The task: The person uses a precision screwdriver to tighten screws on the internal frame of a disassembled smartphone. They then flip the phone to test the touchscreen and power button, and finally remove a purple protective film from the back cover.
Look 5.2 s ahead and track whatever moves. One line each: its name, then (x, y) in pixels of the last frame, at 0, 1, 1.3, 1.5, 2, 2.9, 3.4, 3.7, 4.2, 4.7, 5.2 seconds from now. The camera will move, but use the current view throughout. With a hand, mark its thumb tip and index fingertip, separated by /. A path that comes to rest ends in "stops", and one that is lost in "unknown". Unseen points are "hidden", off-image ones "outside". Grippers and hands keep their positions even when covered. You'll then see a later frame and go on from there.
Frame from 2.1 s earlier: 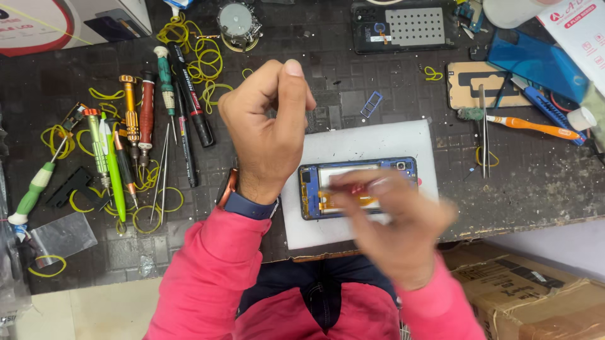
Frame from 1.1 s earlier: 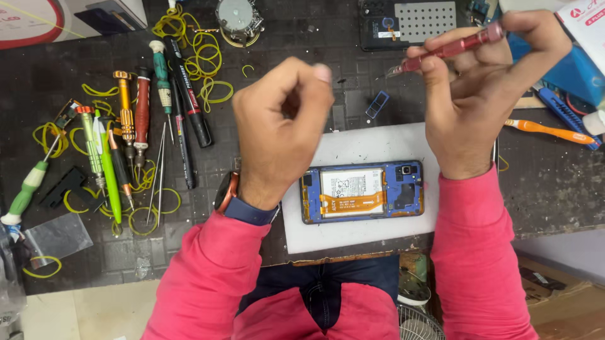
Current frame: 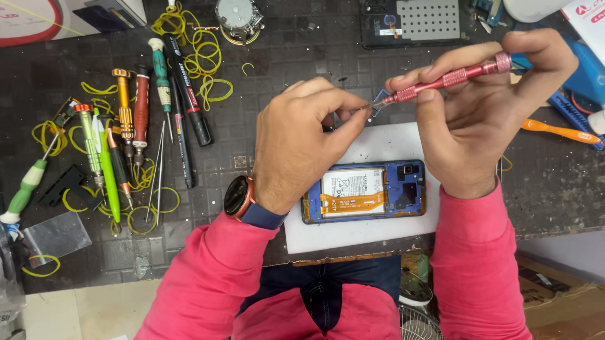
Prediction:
red precision screwdriver: (446, 80) (448, 82) (448, 81) (450, 83) (460, 83) (349, 154) (338, 161) (343, 162) (345, 160) (344, 162) (345, 168)
left hand: (362, 115)/(362, 105) (361, 116)/(362, 105) (363, 115)/(364, 104) (362, 116)/(361, 105) (346, 109)/(348, 80) (276, 47)/(311, 74) (278, 49)/(312, 78) (274, 49)/(311, 76) (278, 51)/(312, 80) (275, 52)/(312, 79) (272, 49)/(308, 78)
right hand: (423, 79)/(498, 57) (425, 78)/(498, 62) (423, 77)/(493, 62) (404, 93)/(486, 54) (423, 90)/(506, 56) (329, 163)/(370, 132) (338, 171)/(360, 144) (326, 168)/(352, 151) (335, 164)/(366, 146) (333, 171)/(367, 155) (325, 171)/(360, 162)

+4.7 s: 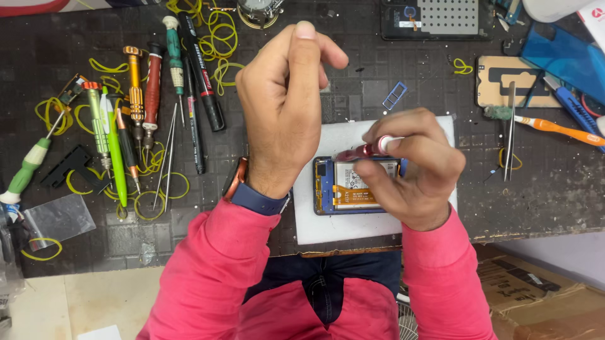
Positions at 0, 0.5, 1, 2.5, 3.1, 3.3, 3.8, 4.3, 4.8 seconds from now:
red precision screwdriver: (365, 151) (364, 157) (361, 151) (359, 155) (358, 163) (351, 159) (355, 157) (478, 119) (465, 121)
left hand: (304, 27)/(337, 60) (302, 23)/(333, 59) (309, 24)/(338, 67) (306, 24)/(333, 68) (302, 24)/(330, 69) (302, 26)/(330, 68) (291, 25)/(323, 67) (270, 6)/(280, 41) (291, 98)/(277, 91)
right hand: (351, 160)/(392, 144) (341, 159)/(383, 152) (340, 155)/(380, 138) (354, 161)/(386, 151) (329, 164)/(379, 172) (342, 162)/(368, 152) (336, 163)/(374, 153) (463, 123)/(545, 119) (448, 114)/(523, 121)

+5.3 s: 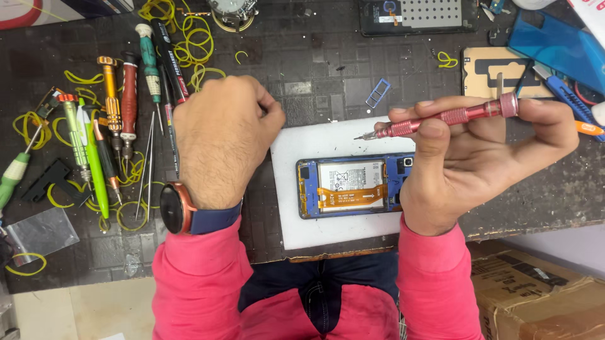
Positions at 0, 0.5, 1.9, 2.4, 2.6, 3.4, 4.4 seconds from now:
red precision screwdriver: (444, 119) (450, 116) (515, 207) (495, 206) (493, 203) (490, 199) (509, 194)
left hand: (273, 107)/(264, 108) (283, 80)/(271, 79) (396, 189)/(401, 168) (396, 187)/(393, 156) (396, 186)/(393, 155) (406, 190)/(394, 151) (277, 39)/(262, 46)
right hand: (427, 113)/(504, 114) (435, 111)/(521, 108) (483, 193)/outside (463, 199)/(574, 210) (464, 195)/(568, 206) (463, 192)/(568, 198) (461, 189)/(589, 197)

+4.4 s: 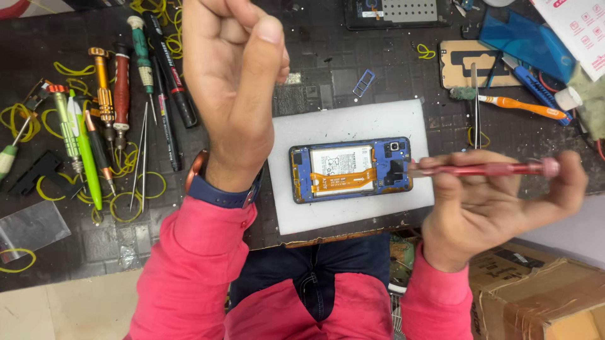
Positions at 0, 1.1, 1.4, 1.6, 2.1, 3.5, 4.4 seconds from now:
red precision screwdriver: (484, 170) (321, 130) (313, 134) (310, 136) (311, 131) (311, 153) (314, 147)
left hand: (269, 27)/(255, 35) (208, 2)/(217, 15) outside/(216, 13) (206, 1)/(215, 14) (248, 89)/(234, 89) (325, 226)/(292, 157) (325, 218)/(288, 146)
right hand: (442, 169)/(552, 166) (307, 146)/(337, 108) (305, 146)/(328, 108) (306, 142)/(323, 115) (293, 142)/(321, 103) (300, 165)/(321, 141) (299, 158)/(327, 136)

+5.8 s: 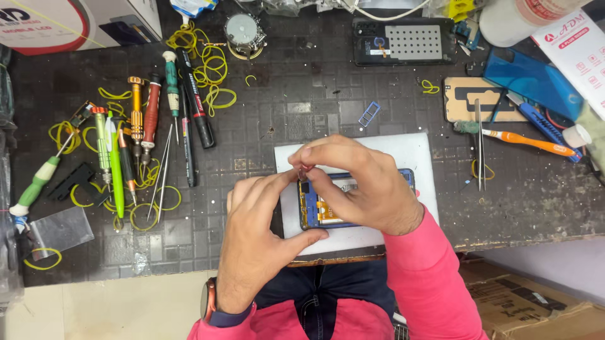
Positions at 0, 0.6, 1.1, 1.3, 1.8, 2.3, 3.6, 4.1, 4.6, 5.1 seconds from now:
red precision screwdriver: (305, 169) (309, 172) (313, 172) (309, 173) (320, 151) (335, 123) (492, 119) (486, 165) (480, 164) (483, 169)
left hand: (324, 236)/(294, 171) (321, 237)/(293, 171) (322, 236)/(293, 172) (322, 236)/(293, 171) (324, 235)/(292, 171) (322, 234)/(292, 171) (320, 234)/(294, 174) (321, 230)/(296, 174) (321, 231)/(299, 171) (337, 225)/(316, 183)
right hand: (305, 172)/(306, 149) (301, 183)/(318, 163) (301, 185)/(324, 164) (304, 183)/(321, 165) (314, 165)/(334, 139) (329, 127)/(348, 112) (492, 125)/(540, 104) (460, 170)/(543, 154) (453, 166)/(545, 153) (447, 174)/(550, 163)

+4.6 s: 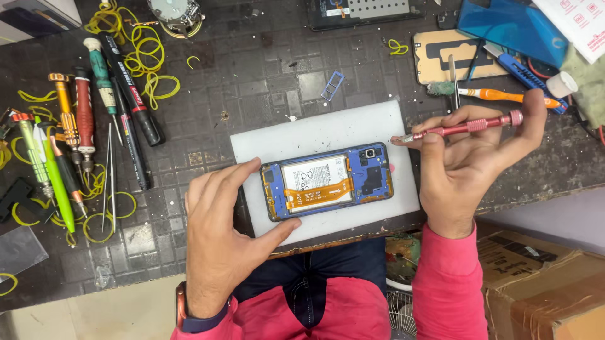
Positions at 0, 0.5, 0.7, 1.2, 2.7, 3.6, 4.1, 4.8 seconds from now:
red precision screwdriver: (460, 128) (463, 134) (457, 142) (434, 157) (436, 146) (443, 127) (446, 127) (450, 133)
left hand: (291, 221)/(255, 161) (303, 216)/(270, 174) (341, 213)/(330, 167) (360, 182)/(356, 161) (354, 178)/(352, 154) stops
right hand: (432, 133)/(530, 110) (425, 143)/(535, 120) (420, 144)/(528, 128) (393, 160)/(489, 135) (397, 148)/(487, 126) (416, 132)/(482, 99) (417, 135)/(483, 103) (415, 142)/(506, 115)

